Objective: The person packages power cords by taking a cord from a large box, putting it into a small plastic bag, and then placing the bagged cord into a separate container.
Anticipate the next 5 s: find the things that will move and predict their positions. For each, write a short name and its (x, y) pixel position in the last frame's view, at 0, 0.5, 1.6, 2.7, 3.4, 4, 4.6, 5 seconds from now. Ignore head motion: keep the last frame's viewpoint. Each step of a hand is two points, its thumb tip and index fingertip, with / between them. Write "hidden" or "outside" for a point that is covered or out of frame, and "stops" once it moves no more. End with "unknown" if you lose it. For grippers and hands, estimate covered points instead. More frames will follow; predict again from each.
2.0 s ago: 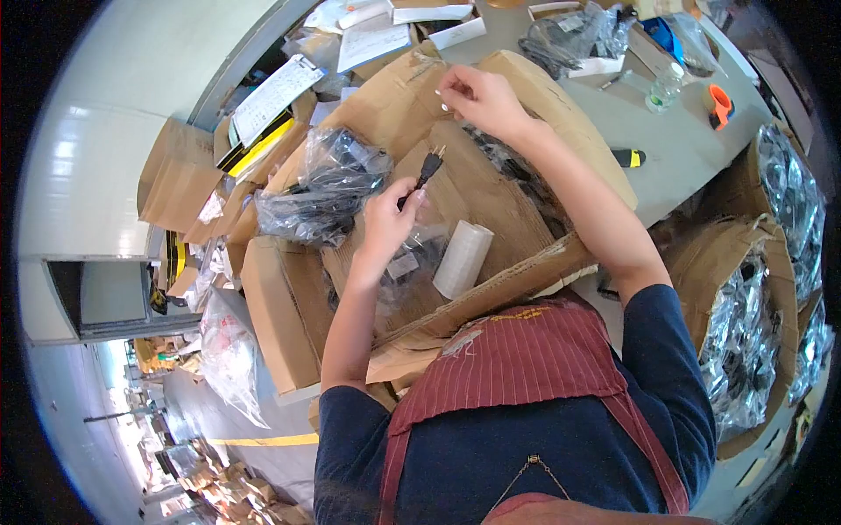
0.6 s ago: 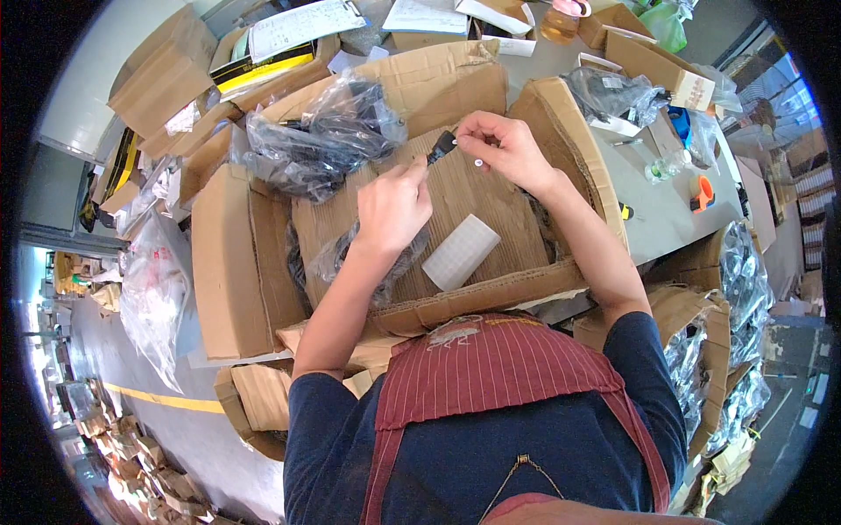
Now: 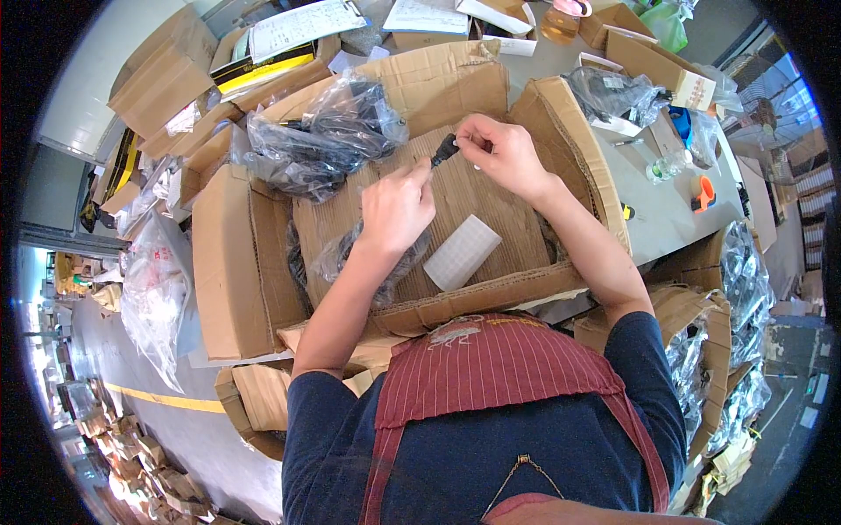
black power cord with adapter in clear bag: (381, 260) (379, 261) (383, 213) (434, 240) (430, 246) (388, 210) (453, 183) (475, 168)
small round white sticker: hidden hidden hidden (541, 179) (529, 182) (538, 201) (565, 152) (571, 153)
left hand: (426, 179)/(430, 162) (427, 181)/(431, 168) (461, 223)/(516, 181) (456, 155)/(466, 134) (401, 145)/(442, 128) (307, 95)/(325, 66) (365, 109)/(378, 98) (403, 118)/(431, 110)
right hand: (463, 145)/(467, 137) (461, 146)/(467, 140) (534, 220)/(482, 181) (502, 158)/(477, 139) (491, 164)/(463, 159) (498, 205)/(469, 189) (544, 135)/(544, 123) (564, 136)/(558, 126)

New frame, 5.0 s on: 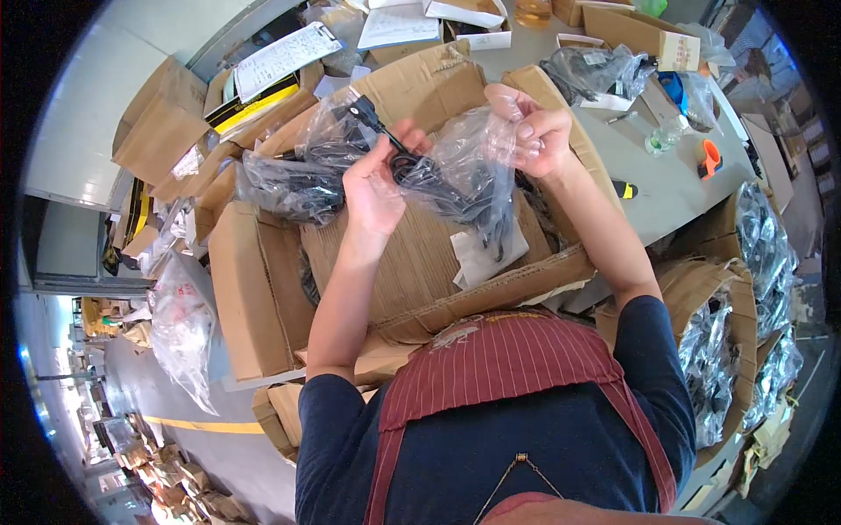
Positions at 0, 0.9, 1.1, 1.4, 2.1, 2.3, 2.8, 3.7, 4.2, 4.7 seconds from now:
black power cord with adapter in clear bag: (457, 173) (483, 160) (517, 144) (686, 174) (741, 410) (712, 384) hidden hidden hidden hidden
curled white sticker sheet: (486, 255) (486, 255) (486, 255) (486, 255) (508, 258) (499, 257) (425, 240) (394, 259) stops
brown cardboard divider sheet: (414, 249) (414, 249) (414, 249) (414, 249) (414, 249) (414, 249) (414, 249) (428, 250) (397, 260) (380, 249)
small round white sticker: (540, 143) hidden hidden hidden hidden (775, 341) (541, 152) (525, 142) (518, 133) (517, 128)
left hand: (377, 138)/(405, 125) (413, 166)/(418, 125) (411, 167)/(418, 127) (471, 210)/(467, 182) (473, 247)/(479, 221) (468, 247)/(476, 220) (414, 235)/(411, 202) (498, 209)/(490, 205) (466, 189)/(461, 174) (483, 180)/(512, 167)
right hand: (528, 127)/(523, 118) (548, 71)/(539, 74) (613, 55)/(601, 50) unknown

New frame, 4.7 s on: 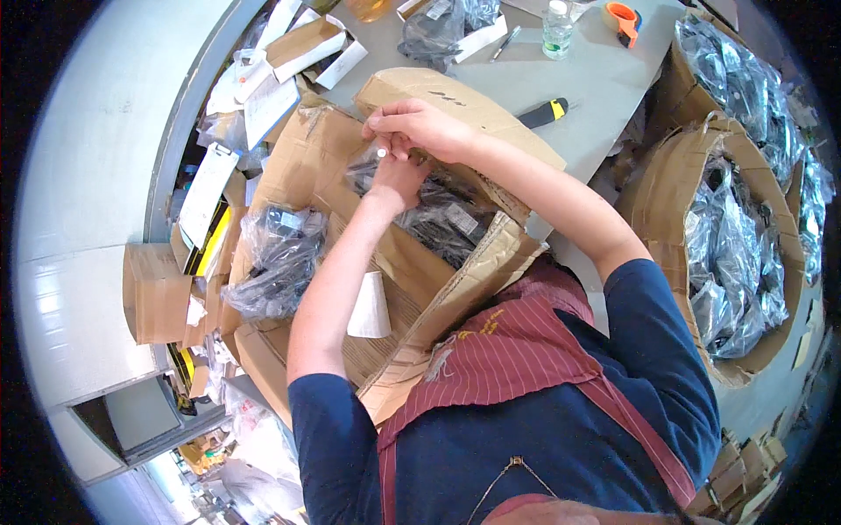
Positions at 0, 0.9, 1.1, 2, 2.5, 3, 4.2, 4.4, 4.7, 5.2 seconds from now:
black power cord with adapter in clear bag: (381, 177) (321, 308) (322, 325) (313, 345) (298, 358) (307, 358) (317, 341) (330, 325) (407, 274) (558, 190)
small round white sticker: (381, 152) (325, 123) (279, 125) (251, 221) (273, 262) hidden hidden hidden hidden hidden
left hand: (408, 196)/(428, 166) (320, 235)/(313, 225) (308, 243)/(311, 222) (292, 266)/(319, 252) (292, 275)/(315, 269) (298, 265)/(329, 252) (300, 252)/(343, 222) (300, 244)/(355, 208) (304, 231)/(331, 211) (329, 225)/(344, 213)
right hand: (372, 124)/(368, 139) (361, 133)/(342, 99) (316, 145)/(296, 100) (316, 262)/(256, 219) (286, 246)/(248, 229) (279, 242)/(241, 247) (294, 227)/(310, 219) (320, 193)/(338, 188) (441, 72)/(440, 93) (710, 55)/(665, 52)

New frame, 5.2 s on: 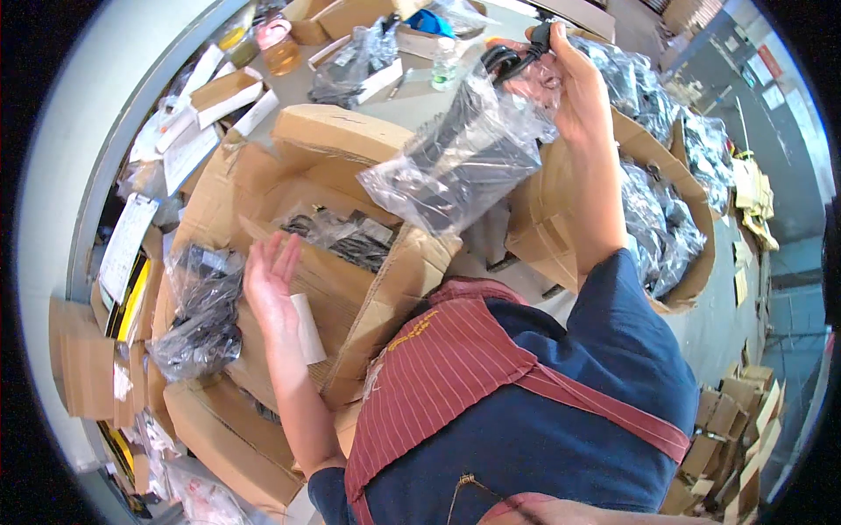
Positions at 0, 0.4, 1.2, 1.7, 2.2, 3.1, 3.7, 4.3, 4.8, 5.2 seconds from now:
black power cord with adapter in clear bag: (463, 151) (506, 130) (542, 154) (389, 210) (374, 216) (460, 263) (605, 144) hidden hidden hidden
curled white sticker sheet: (306, 328) (306, 328) (306, 328) (306, 328) (306, 328) (306, 328) (306, 328) (306, 328) (300, 315) (290, 303)
brown cardboard divider sheet: (309, 315) (309, 315) (309, 315) (309, 315) (309, 315) (309, 315) (309, 315) (309, 315) (309, 315) (263, 355)
left hand: (253, 245)/(265, 239) (251, 247)/(260, 242) (274, 244)/(263, 237) (373, 282)/(342, 235) (353, 264)/(334, 233) (386, 306)/(383, 266) (316, 263)/(324, 235) (256, 278)/(248, 264) (292, 316)/(263, 304) (279, 308)/(258, 299)
right hand: (559, 29)/(527, 38) (623, 38)/(599, 48) (660, 78)/(635, 64) (414, 67)/(372, 81) (435, 190)/(425, 143) (475, 187)/(450, 202) (686, 158)/(663, 148) (530, 94)/(523, 83) (306, 217)/(298, 205) (307, 260)/(322, 244)

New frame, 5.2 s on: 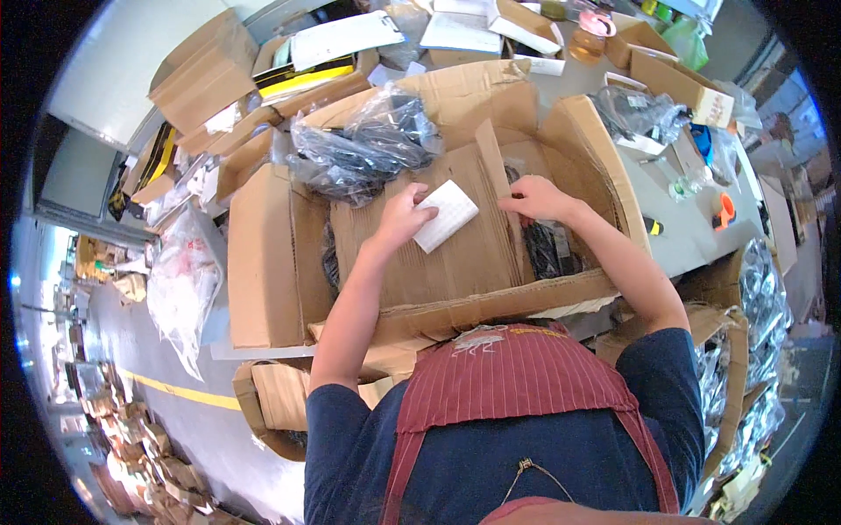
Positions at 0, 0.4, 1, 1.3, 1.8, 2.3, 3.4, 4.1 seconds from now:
curled white sticker sheet: (444, 215) (408, 196) (400, 182) stops
brown cardboard divider sheet: (427, 236) (468, 223) (456, 239) (437, 193) (193, 213) (225, 412) outside hidden
left hand: (433, 210)/(420, 186) (392, 174)/(372, 162) (475, 278)/(448, 225) (371, 206)/(384, 175) (132, 291)/(127, 270) (259, 447)/(253, 440) outside (264, 319)/(261, 305)
right hand: (498, 205)/(514, 206) (547, 132)/(529, 143) (588, 121)/(568, 113) (589, 114)/(575, 108) (588, 110)/(585, 118) (559, 123)/(556, 129) (534, 140)/(524, 140) (507, 191)/(503, 188)

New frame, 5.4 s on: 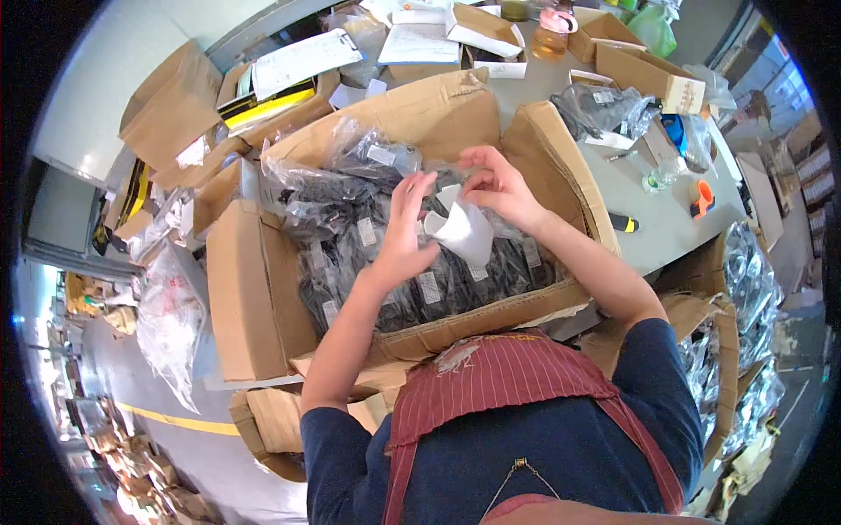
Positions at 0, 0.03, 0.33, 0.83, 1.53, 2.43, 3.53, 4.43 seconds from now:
curled white sticker sheet: (461, 232) (462, 232) (463, 248) (470, 228) (437, 181) (459, 237) (417, 276) (419, 221)
left hand: (431, 236)/(437, 180) (434, 236)/(434, 178) (436, 235)/(434, 208) (432, 221)/(438, 206) (429, 228)/(440, 221) (439, 208)/(442, 205) (408, 235)/(404, 235) (537, 204)/(527, 205)
right hand: (471, 196)/(463, 156) (471, 198)/(463, 158) (471, 225)/(457, 196) (460, 223)/(457, 210) (484, 180)/(475, 147) (458, 208)/(453, 198) (481, 169)/(477, 167) (512, 142)/(495, 126)

